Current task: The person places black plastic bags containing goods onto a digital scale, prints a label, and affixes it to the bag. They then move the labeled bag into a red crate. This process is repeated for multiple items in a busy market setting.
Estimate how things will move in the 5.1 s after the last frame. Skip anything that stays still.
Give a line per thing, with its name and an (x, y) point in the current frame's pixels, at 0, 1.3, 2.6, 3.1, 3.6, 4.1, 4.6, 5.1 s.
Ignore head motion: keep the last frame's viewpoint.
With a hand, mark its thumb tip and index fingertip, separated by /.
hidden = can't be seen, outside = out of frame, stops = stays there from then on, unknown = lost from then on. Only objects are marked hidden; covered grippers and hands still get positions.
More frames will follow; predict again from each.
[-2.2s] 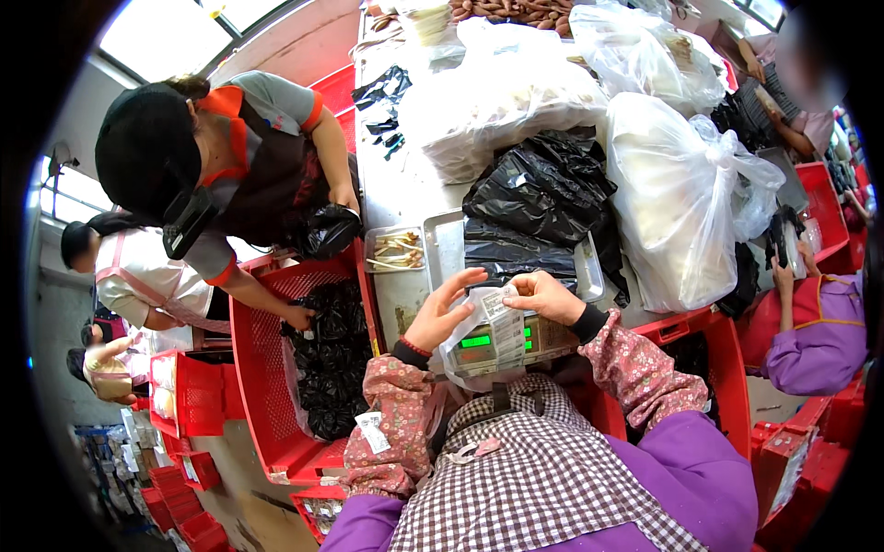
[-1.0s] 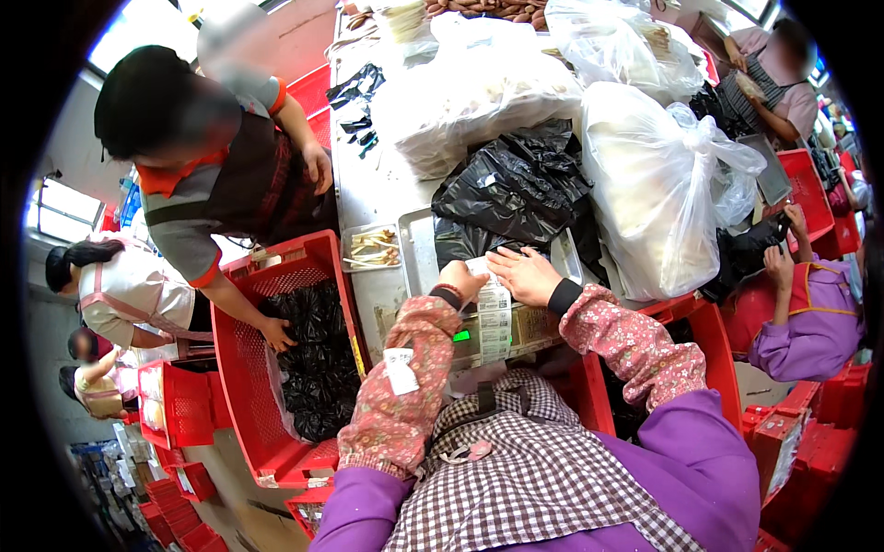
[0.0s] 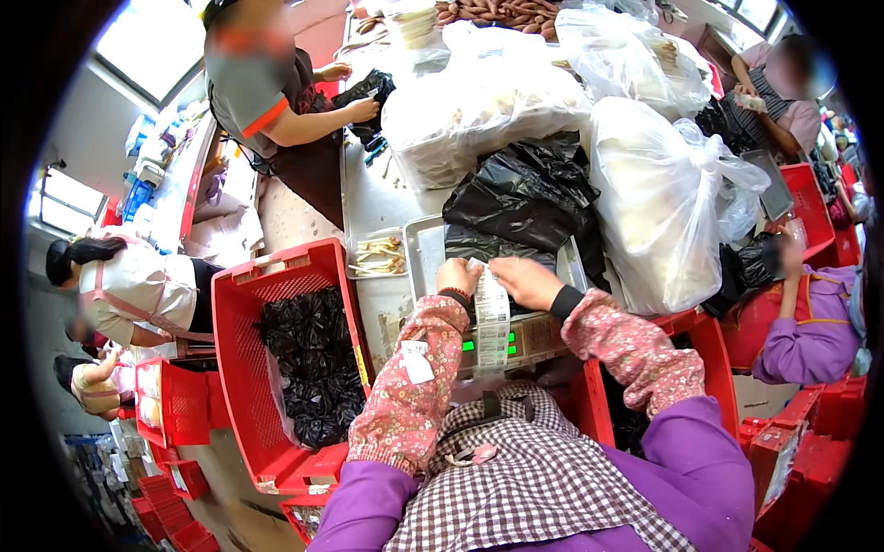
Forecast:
strip of white barcode labels: (492, 315) (487, 312) (497, 343) (488, 315) (490, 321) (509, 358) (510, 333) (505, 308)
stack of flat black plastic bags: (517, 207) (507, 218) (512, 218) (512, 217) (513, 211) (509, 224) (514, 220) (515, 210)
left hand: (480, 268)/(468, 272) (470, 272)/(465, 272) (488, 327)/(485, 321) (467, 273)/(459, 282) (468, 289)/(455, 299) (508, 351)/(506, 345) (504, 309)/(501, 309) (493, 273)/(493, 273)
right hand: (501, 277)/(494, 264) (535, 197)/(535, 194) (505, 261)/(501, 258) (509, 232)/(507, 227) (503, 288)/(491, 273) (499, 277)/(497, 272) (510, 242)/(509, 242) (503, 254)/(501, 251)

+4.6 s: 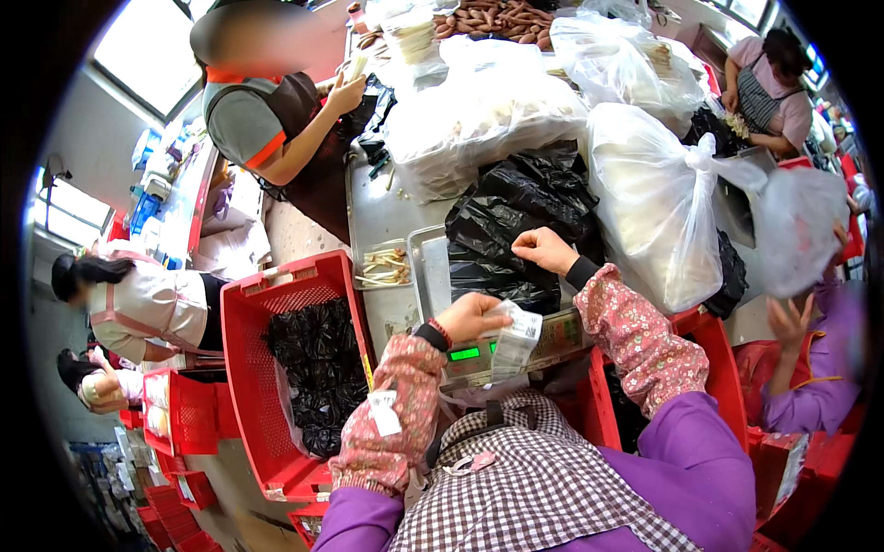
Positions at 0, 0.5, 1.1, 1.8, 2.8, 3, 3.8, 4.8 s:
strip of white barcode labels: (515, 338) (510, 314) (503, 318) (509, 328) (508, 325) (500, 328) (498, 320) (498, 318)
left hand: (509, 314)/(506, 315) (497, 280)/(498, 280) (480, 277)/(475, 287) (499, 306)/(484, 306) (477, 283)/(476, 297) (478, 294)/(473, 305) (474, 270)/(470, 286) (485, 273)/(475, 284)
right hand: (514, 250)/(513, 250) (507, 261)/(505, 258) (500, 281)/(494, 274) (511, 298)/(495, 280) (508, 293)/(495, 277) (506, 294)/(494, 278) (509, 259)/(504, 252) (505, 283)/(503, 266)

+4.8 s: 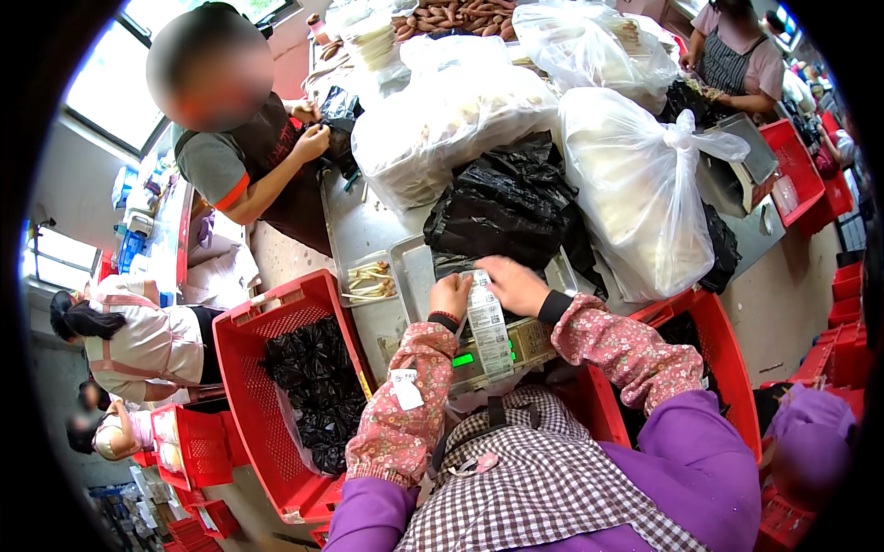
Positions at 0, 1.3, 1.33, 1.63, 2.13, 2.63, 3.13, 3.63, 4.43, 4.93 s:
strip of white barcode labels: (488, 322) (492, 319) (489, 319) (496, 328) (499, 329) (506, 369) (498, 356) (495, 363) (487, 339) (449, 333)
stack of flat black plastic bags: (500, 211) (498, 223) (495, 222) (497, 217) (497, 217) (497, 231) (495, 231) (495, 227) (495, 215) (495, 215)
left hand: (470, 277)/(461, 288) (463, 284)/(454, 292) (460, 278)/(447, 289) (460, 282)/(452, 292) (478, 297)/(462, 300) (505, 355)/(502, 353) (489, 341)/(485, 336) (485, 353)/(484, 350) (458, 317)/(460, 320) (441, 278)/(432, 284)
right hand: (490, 286)/(486, 268) (501, 229)/(504, 229) (504, 213)/(507, 213) (487, 298)/(476, 283) (493, 297)/(479, 283) (490, 285)/(492, 283) (484, 287)/(487, 272) (492, 297)/(494, 295) (488, 274)/(487, 269) (469, 300)/(464, 288)

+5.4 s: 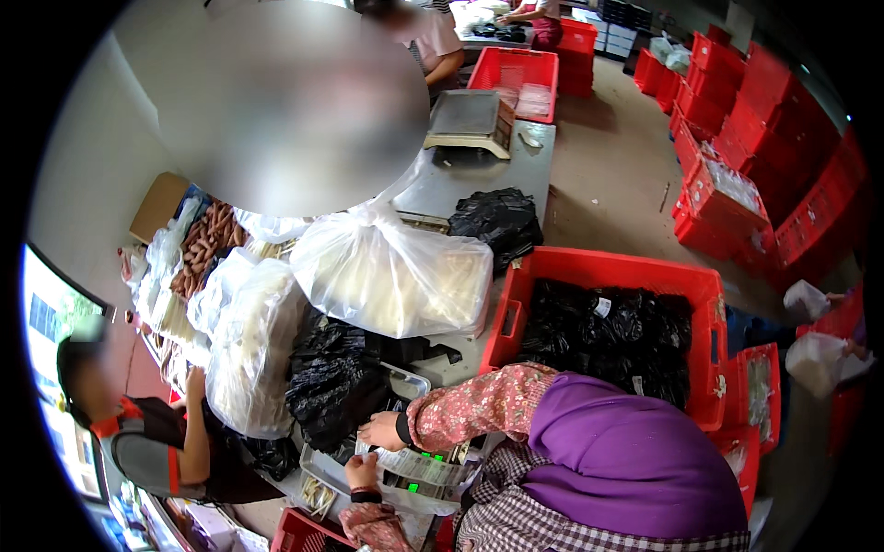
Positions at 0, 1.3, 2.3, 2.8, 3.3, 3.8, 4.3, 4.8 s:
left hand: (372, 452)/(371, 458) (375, 465)/(378, 474) (375, 445)/(372, 445) (365, 440)/(369, 452) (403, 455)/(397, 458) (363, 446)/(361, 446) (365, 452)/(369, 459) (395, 453)/(390, 456)
right hand: (384, 446)/(367, 440) (389, 439)/(368, 441) (350, 406)/(351, 403) (388, 438)/(371, 440) (394, 440)/(372, 438) (352, 407)/(352, 404) (393, 443)/(371, 443) (397, 440)/(377, 441)

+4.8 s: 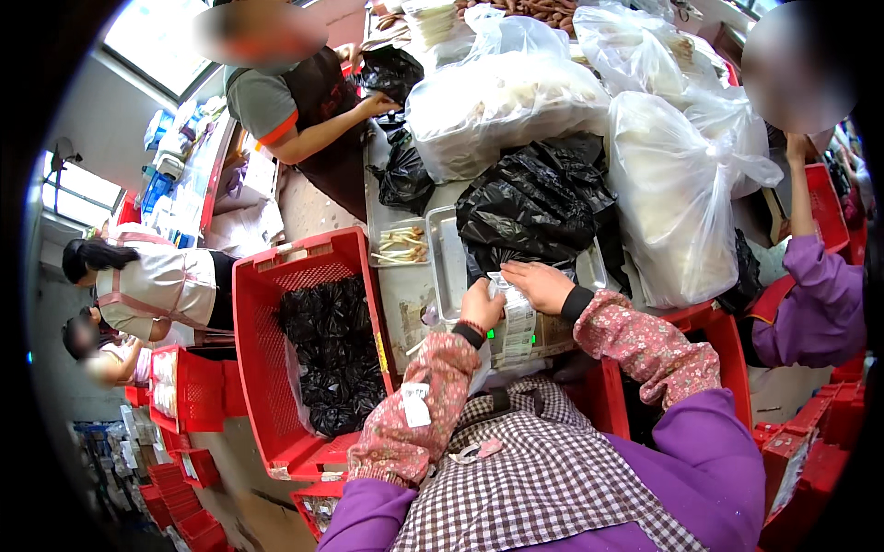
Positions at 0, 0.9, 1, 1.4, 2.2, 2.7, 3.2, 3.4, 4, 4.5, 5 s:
strip of white barcode labels: (517, 317) (508, 342) (507, 329) (505, 314) (512, 335) (505, 309) (511, 317) (510, 319) (520, 325) (508, 311) (519, 326)
left hand: (500, 295)/(491, 291) (500, 337)/(495, 330) (502, 315)/(498, 306) (482, 276)/(476, 280) (507, 322)/(493, 324) (481, 267)/(475, 272) (476, 293)/(471, 306) (502, 289)/(492, 299) (515, 311)/(509, 313) (484, 268)/(481, 283) (516, 305)/(502, 299)
right hand: (521, 290)/(506, 271) (523, 260)/(522, 258) (523, 260)/(523, 258) (507, 260)/(503, 255) (516, 291)/(509, 279) (535, 192)/(534, 190) (517, 290)/(502, 273) (517, 289)/(502, 272) (519, 254)/(518, 254) (514, 288)/(502, 269) (520, 290)/(504, 270)

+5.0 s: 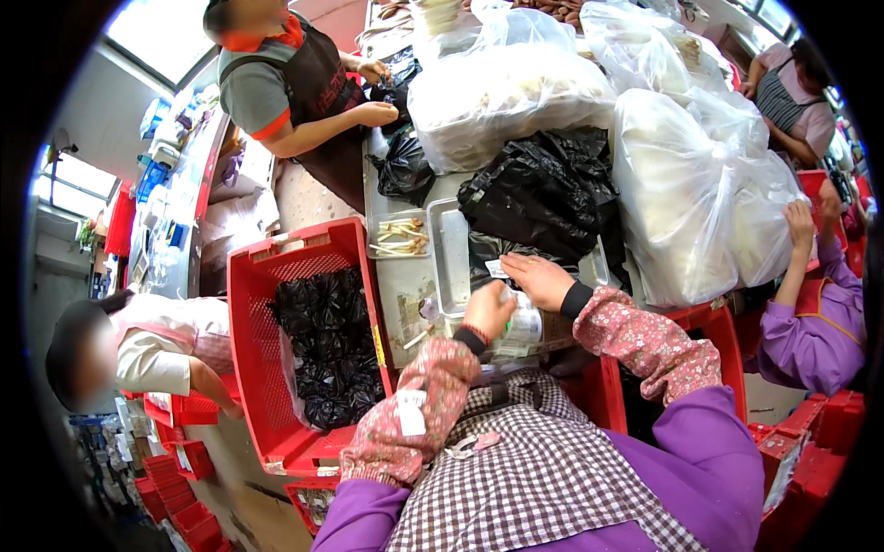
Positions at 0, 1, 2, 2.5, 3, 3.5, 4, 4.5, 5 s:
strip of white barcode labels: (519, 322) (509, 308) (504, 302) (508, 310) (526, 354) (506, 305) (516, 296) (524, 305) (517, 309)
left hand: (517, 300)/(503, 294) (476, 274)/(473, 291) (485, 263)/(480, 265) (476, 288)/(474, 300) (530, 347)/(519, 345) (489, 262)/(486, 270) (502, 265)/(499, 270) (529, 301)/(520, 299) (508, 285)/(508, 288)
right hand: (521, 285)/(506, 264) (518, 280)/(506, 263) (541, 189)/(541, 189) (518, 283)/(505, 266) (514, 271)/(515, 265) (512, 254)/(508, 249) (525, 278)/(507, 263) (526, 289)/(510, 267) (523, 245)/(524, 244)

